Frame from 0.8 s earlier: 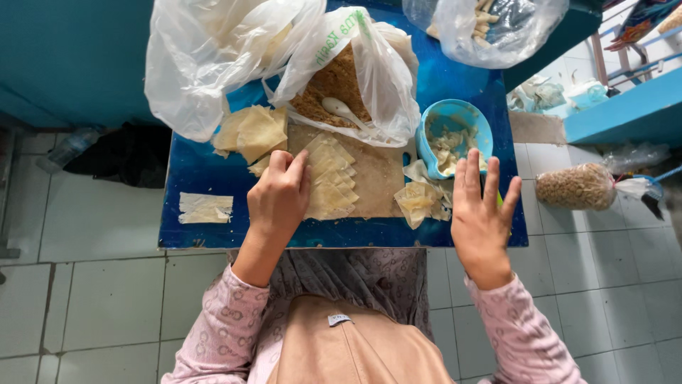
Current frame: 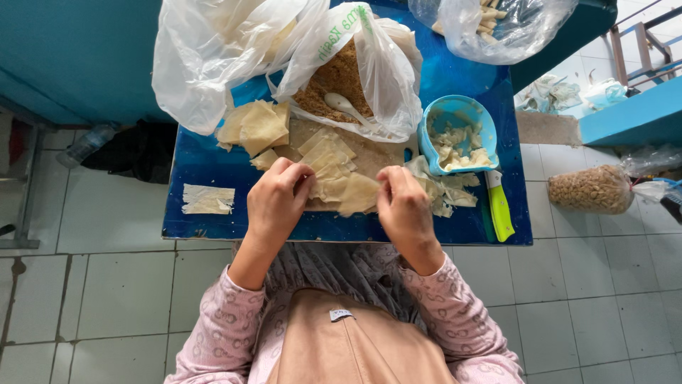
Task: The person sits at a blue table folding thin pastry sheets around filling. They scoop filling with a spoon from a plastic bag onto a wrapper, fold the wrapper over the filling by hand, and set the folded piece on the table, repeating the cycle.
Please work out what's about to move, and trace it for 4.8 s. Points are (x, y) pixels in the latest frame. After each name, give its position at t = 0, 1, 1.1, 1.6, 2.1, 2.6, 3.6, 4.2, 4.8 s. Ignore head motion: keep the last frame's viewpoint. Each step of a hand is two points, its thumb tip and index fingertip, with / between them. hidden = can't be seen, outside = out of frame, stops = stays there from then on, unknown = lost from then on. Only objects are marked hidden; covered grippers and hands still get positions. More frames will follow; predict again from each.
white plastic spoon: (346, 108) (347, 100) (348, 95) (338, 83) (354, 93) (402, 193) (342, 101) stops
thin pastry wrapper: (359, 194) (379, 188) (381, 186) (376, 180) (383, 187) (380, 189) (384, 188) (377, 186) (375, 184)
left hand: (312, 177)/(310, 176) (363, 204)/(361, 198) (363, 202)/(361, 197) (367, 197)/(368, 192) (368, 193)/(366, 182) (366, 195)/(363, 167) (378, 192)/(377, 173) (376, 194)/(371, 175) (377, 213)/(374, 198)
right hand: (384, 186)/(383, 178) (364, 119)/(365, 108) (367, 107)/(366, 98) (343, 70)/(343, 75) (377, 91)/(373, 92) (431, 210)/(427, 203) (396, 170)/(399, 161) (386, 186)/(388, 177) (390, 196)/(389, 192)

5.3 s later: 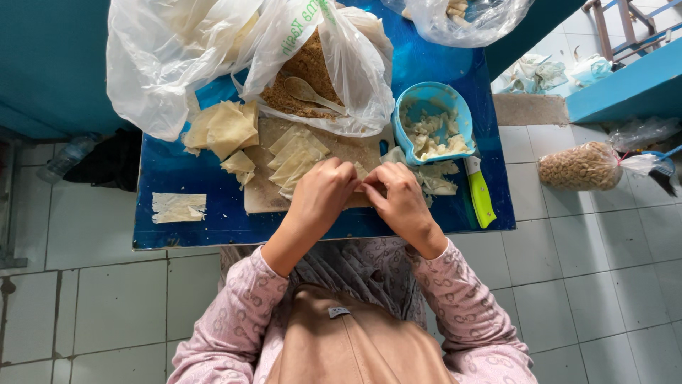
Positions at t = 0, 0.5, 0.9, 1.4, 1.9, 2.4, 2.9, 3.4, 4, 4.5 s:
thin pastry wrapper: (359, 178) (358, 177) (357, 172) (356, 177) (358, 177) (357, 164) outside hidden hidden hidden
thin pastry wrapper: hidden hidden hidden hidden hidden hidden (314, 188) (316, 190) (355, 177) (364, 174)
left hand: (358, 180)/(348, 179) (354, 182)/(345, 179) (346, 187)/(345, 180) (353, 189)/(345, 179) (343, 187)/(345, 179) (322, 175)/(326, 143) (278, 163)/(273, 148) (290, 172)/(284, 170) (344, 191)/(333, 185) (349, 187)/(343, 184)
right hand: (365, 187)/(369, 183) (367, 183)/(367, 179) (365, 186)/(365, 179) (360, 190)/(358, 182) (364, 189)/(361, 176) (359, 170)/(356, 152) outside (347, 202)/(343, 194) (333, 107)/(341, 102) (332, 94)/(336, 87)

